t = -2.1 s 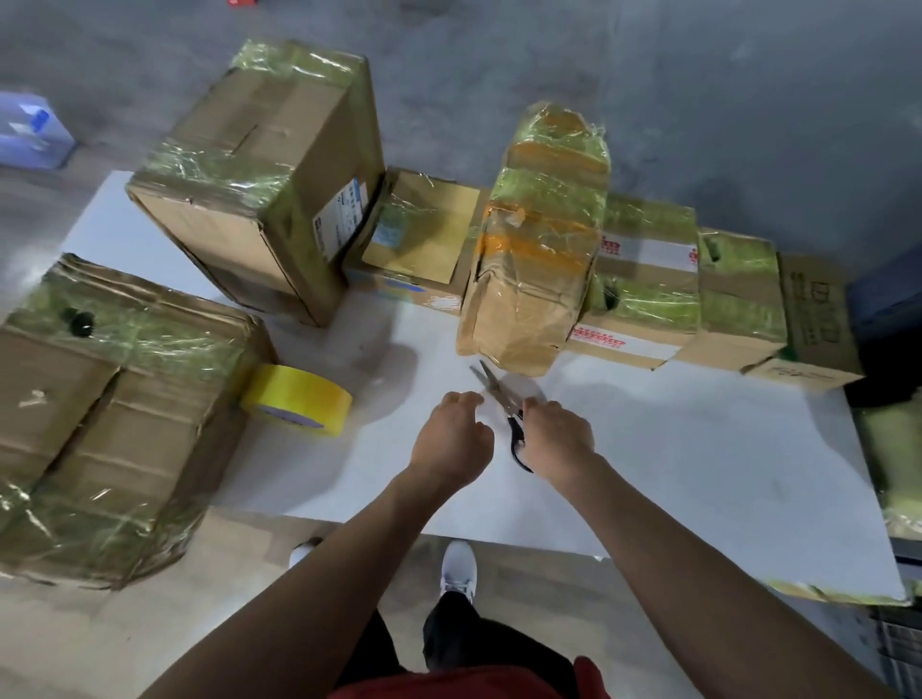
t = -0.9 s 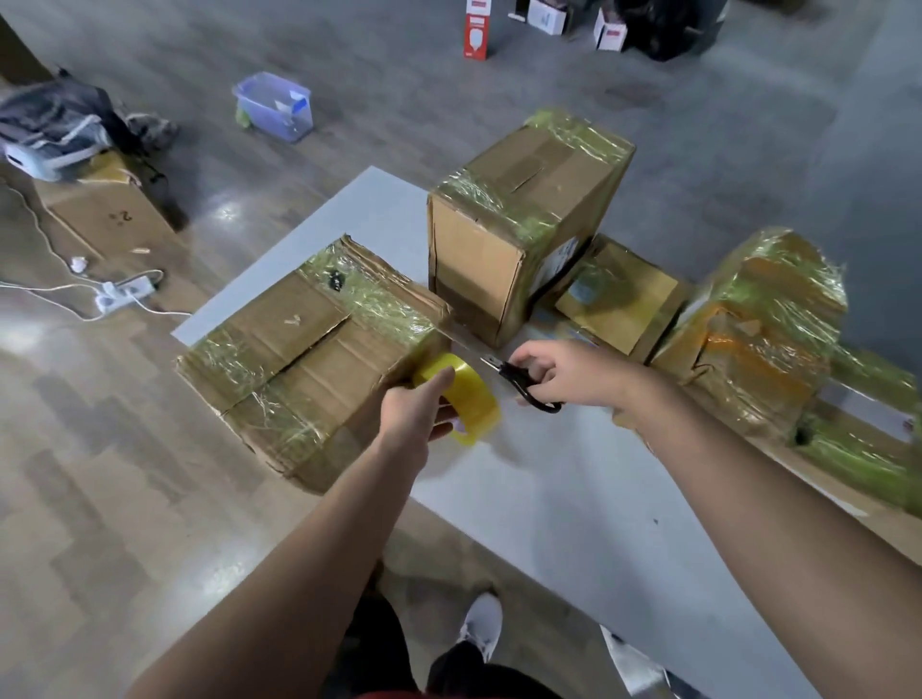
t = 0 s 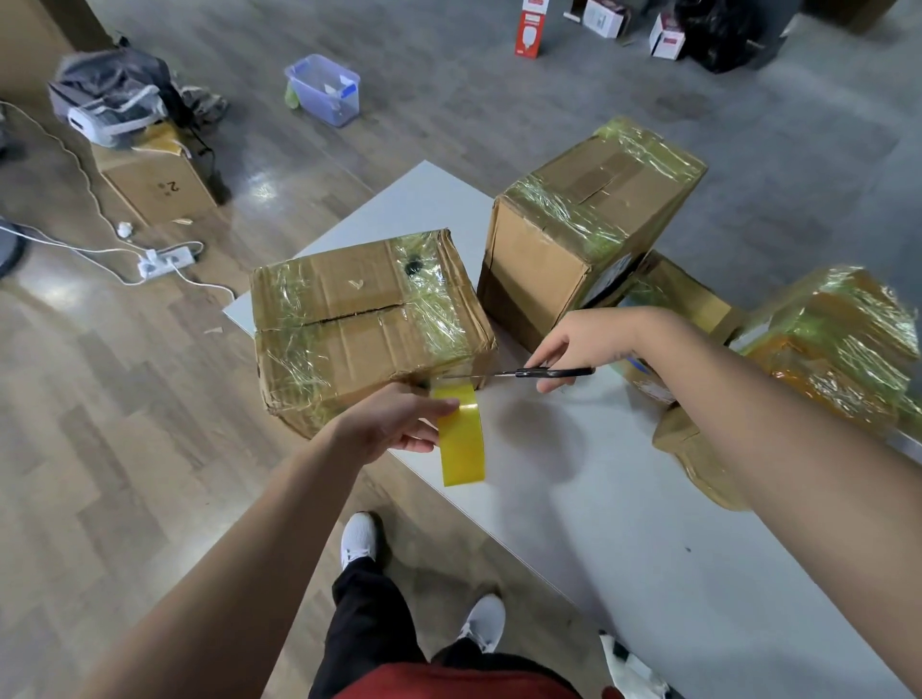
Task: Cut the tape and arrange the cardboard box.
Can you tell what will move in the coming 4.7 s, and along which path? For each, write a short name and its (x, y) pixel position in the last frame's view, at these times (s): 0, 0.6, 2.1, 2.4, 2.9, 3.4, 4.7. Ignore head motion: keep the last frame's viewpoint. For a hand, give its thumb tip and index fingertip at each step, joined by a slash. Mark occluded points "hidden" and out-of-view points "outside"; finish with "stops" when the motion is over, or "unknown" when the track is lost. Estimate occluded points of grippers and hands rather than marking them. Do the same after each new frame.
black-handled scissors: (523, 373) (511, 371) (606, 458) (618, 473) stops
yellow tape roll: (460, 432) (457, 433) (564, 462) stops
worn taped cardboard box with a hole: (370, 329) (370, 329) (370, 329) (370, 329) (364, 316) (363, 324) (401, 394)
left hand: (456, 406)/(456, 414) (456, 404)/(455, 413) (518, 449)/(523, 452) (545, 420)/(554, 425) (472, 305)/(497, 315) (419, 260)/(439, 251) (420, 279)/(402, 257)
right hand: (534, 389)/(522, 377) (525, 384)/(511, 374) (629, 465)/(624, 447) (598, 418)/(601, 436) (498, 332)/(491, 338) (434, 289)/(492, 293) (488, 290)/(510, 279)

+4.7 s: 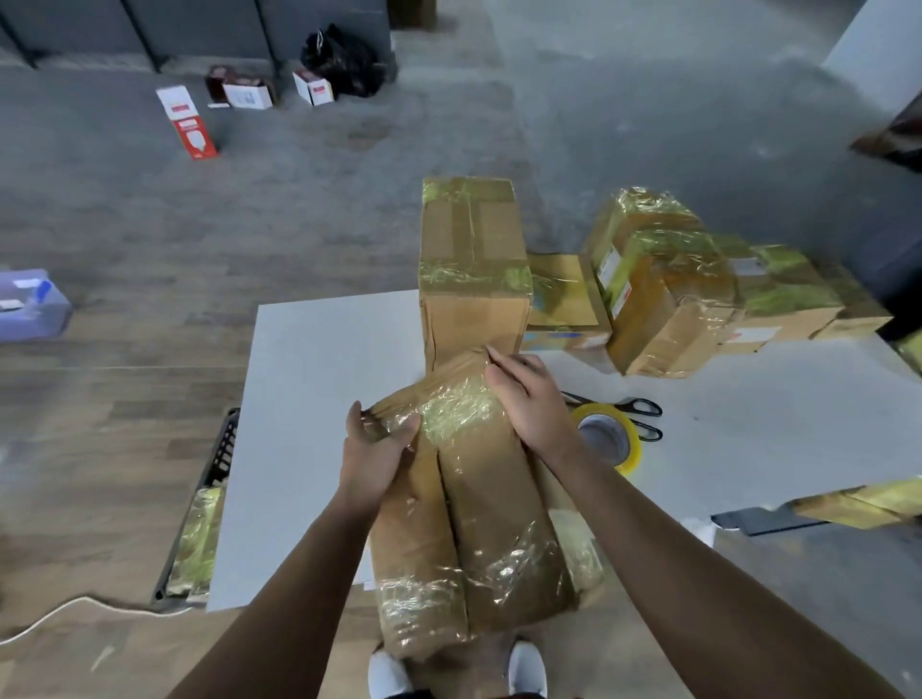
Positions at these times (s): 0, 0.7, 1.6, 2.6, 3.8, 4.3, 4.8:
worn taped cardboard box with a hole: (475, 504) (448, 514) (431, 504) (475, 499) (420, 483) (437, 468) (422, 473)
left hand: (420, 405)/(364, 400) (426, 375)/(397, 377) (390, 379)/(384, 415) (445, 376)/(426, 354) (341, 402)/(344, 393) (380, 399)/(373, 366) (487, 457)/(487, 425)
right hand: (489, 369)/(487, 349) (433, 363)/(432, 347) (438, 379)/(455, 416) (478, 349)/(497, 370) (475, 379)/(480, 405) (516, 382)/(519, 399) (570, 440)/(588, 458)

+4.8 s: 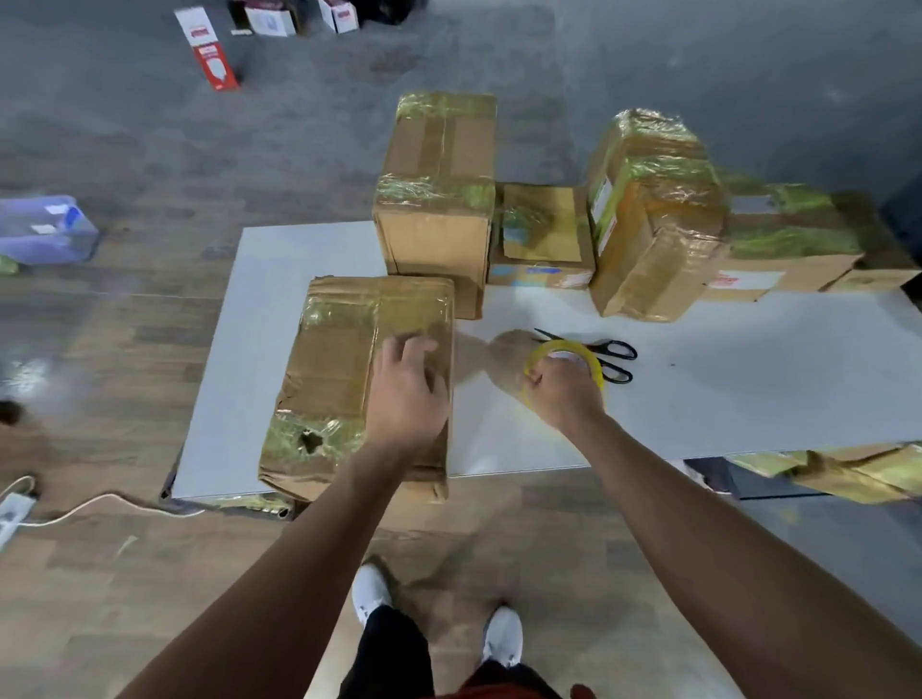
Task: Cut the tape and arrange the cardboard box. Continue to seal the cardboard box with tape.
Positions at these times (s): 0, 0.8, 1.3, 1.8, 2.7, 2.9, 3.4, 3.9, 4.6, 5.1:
yellow tape roll: (563, 373) (531, 370) (458, 394) (418, 383) (393, 393) (386, 390) (379, 384) (367, 414) (335, 418) (343, 418)
left hand: (423, 374)/(430, 345) (438, 390)/(436, 366) (396, 361)/(410, 388) (375, 373)/(377, 350) (318, 385)/(336, 397) (335, 371)/(321, 400) (299, 381)/(278, 399) (262, 422)/(239, 432) (269, 428)/(246, 440) (292, 439)/(281, 444)
right hand: (525, 372)/(542, 391) (537, 381)/(541, 348) (477, 398)/(452, 366) (420, 385)/(396, 360) (349, 357)/(364, 370) (337, 354)/(345, 365) (338, 336)/(397, 358) (301, 373)/(357, 385) (275, 375)/(320, 377) (281, 374)/(333, 384)

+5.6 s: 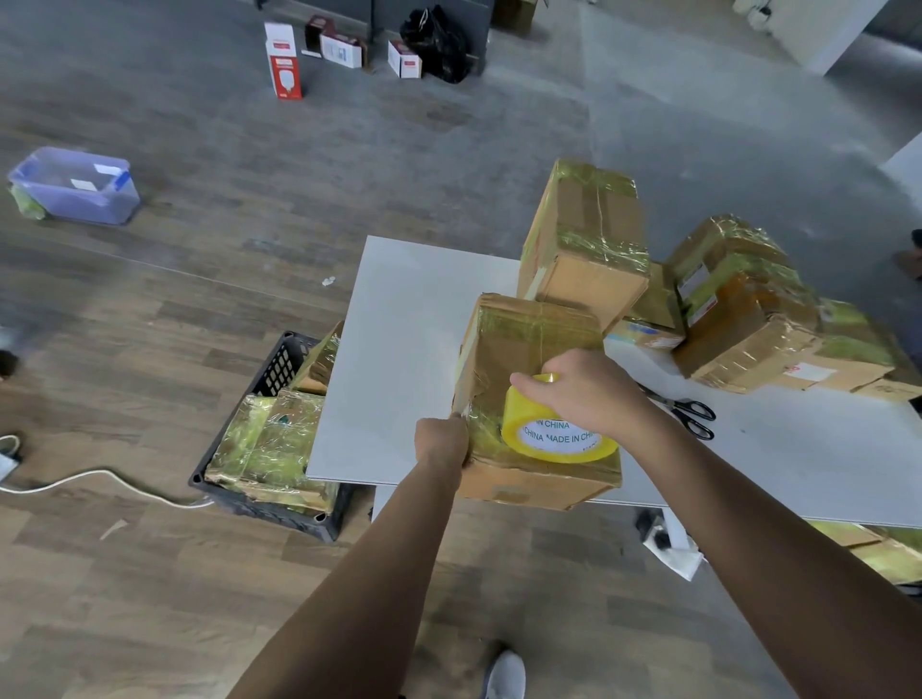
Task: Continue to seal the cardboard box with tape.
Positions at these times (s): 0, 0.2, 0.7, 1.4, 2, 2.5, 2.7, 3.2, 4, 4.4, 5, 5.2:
yellow tape roll: (558, 421) (559, 421) (563, 423) (597, 426) (631, 434) (667, 439) (676, 442) (680, 473) (655, 474) (679, 435) (641, 396) (650, 403)
worn taped cardboard box with a hole: (534, 402) (535, 404) (537, 404) (538, 403) (538, 401) (542, 401) (535, 401) (535, 399) (527, 397) (533, 388) (515, 377) (516, 374)
left hand: (453, 425)/(456, 435) (451, 408)/(461, 429) (475, 407)/(463, 421) (522, 467)/(502, 410) (540, 476)/(534, 404) (582, 478)/(569, 397) (573, 480)/(562, 402) (572, 482)/(564, 404) (600, 475)/(613, 413) (613, 468)/(604, 388) (569, 463)/(541, 368) (554, 459)/(533, 369)
right hand: (514, 373)/(572, 383) (514, 372)/(572, 383) (541, 380)/(592, 411) (588, 378)/(611, 415) (610, 387)/(665, 411) (629, 389)/(689, 405) (634, 396)/(702, 406) (624, 441)/(687, 446) (641, 423)/(680, 455) (646, 381)/(696, 407) (611, 347)/(664, 370) (606, 355)/(659, 379)

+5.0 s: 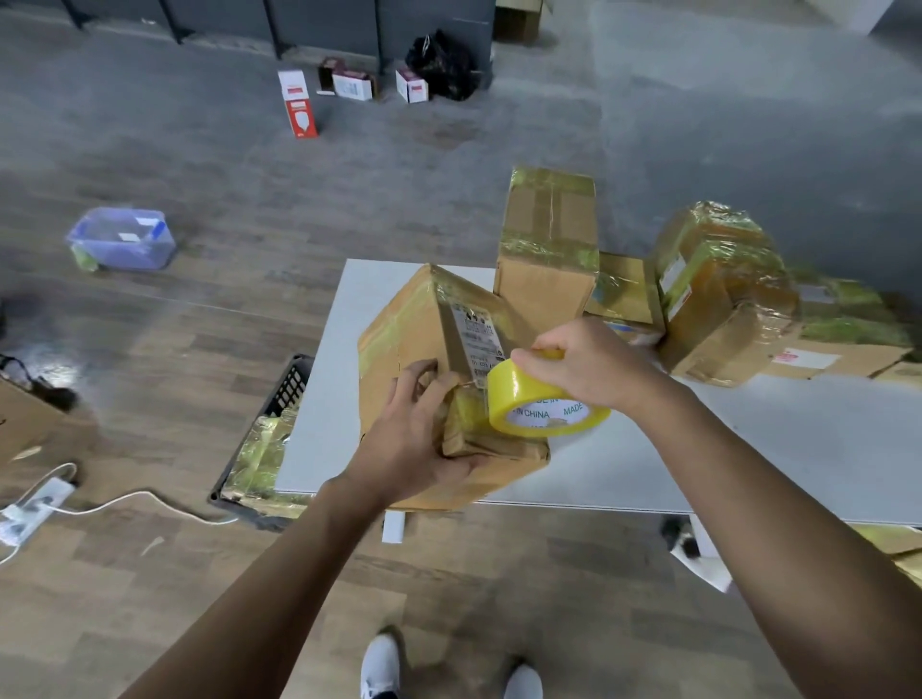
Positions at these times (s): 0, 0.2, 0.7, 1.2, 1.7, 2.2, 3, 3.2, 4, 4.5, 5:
yellow tape roll: (547, 398) (556, 405) (476, 386) (462, 385) (456, 381) (521, 388) (524, 415) (527, 416) (524, 431) (491, 392) (459, 397)
worn taped cardboard box with a hole: (447, 386) (443, 383) (415, 382) (407, 385) (416, 383) (419, 381) (415, 381) (418, 377) (411, 378) (398, 375) (378, 379)
left hand: (483, 468)/(459, 376) (465, 465)/(447, 378) (410, 451)/(377, 348) (417, 453)/(379, 350) (430, 448)/(392, 349) (431, 449)/(394, 347) (449, 443)/(426, 357) (478, 438)/(465, 364) (449, 456)/(464, 404) (432, 449)/(421, 384) (374, 452)/(354, 382)
right hand: (514, 351)/(571, 371) (512, 359)/(565, 380) (445, 339)/(493, 364) (420, 345)/(483, 353) (440, 330)/(478, 367) (481, 345)/(535, 358) (465, 394)/(524, 392) (478, 383)/(526, 393) (509, 379)/(537, 405) (469, 348)/(516, 374) (430, 356)/(483, 368)

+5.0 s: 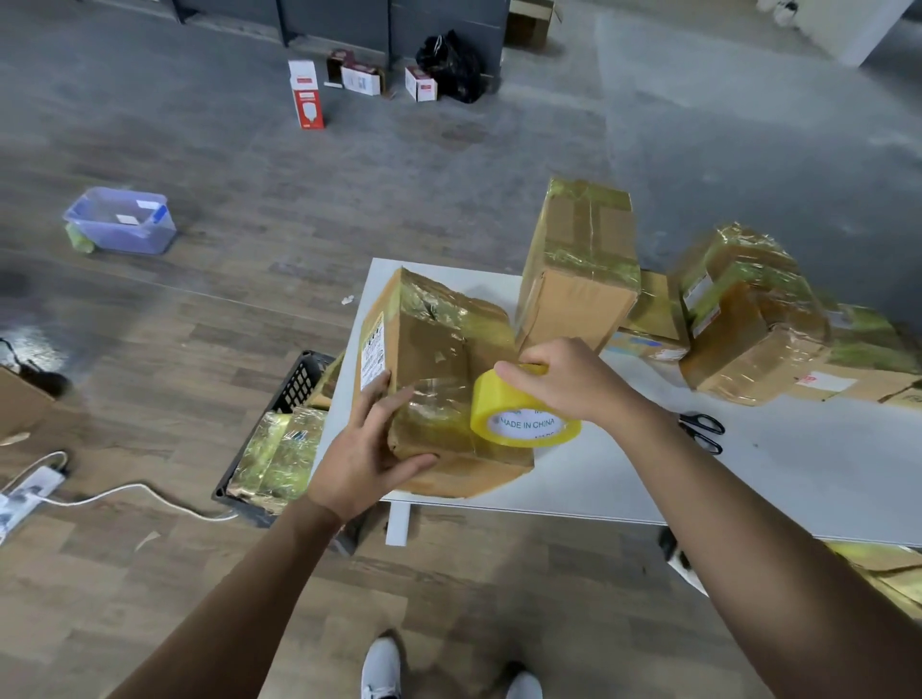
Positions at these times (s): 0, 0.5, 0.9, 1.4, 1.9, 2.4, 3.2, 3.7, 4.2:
yellow tape roll: (524, 408) (476, 401) (445, 396) (501, 401) (501, 400) (566, 441) (553, 454) (568, 448) (575, 383)
worn taped cardboard box with a hole: (439, 386) (434, 384) (427, 391) (430, 390) (432, 387) (435, 386) (440, 383) (443, 390) (463, 383)
left hand: (436, 460)/(413, 388) (427, 445)/(407, 360) (414, 458)/(391, 379) (417, 443)/(392, 376) (462, 458)/(431, 371) (462, 459)/(440, 373) (493, 457)/(504, 396) (508, 472)/(518, 403) (517, 443)/(490, 358)
right hand: (495, 365)/(549, 381) (443, 350)/(492, 372) (435, 352)/(481, 383) (474, 361)/(525, 382) (476, 362)/(504, 379) (520, 411)/(569, 418) (512, 418)/(548, 442) (540, 407)/(567, 436) (538, 339)/(592, 360)

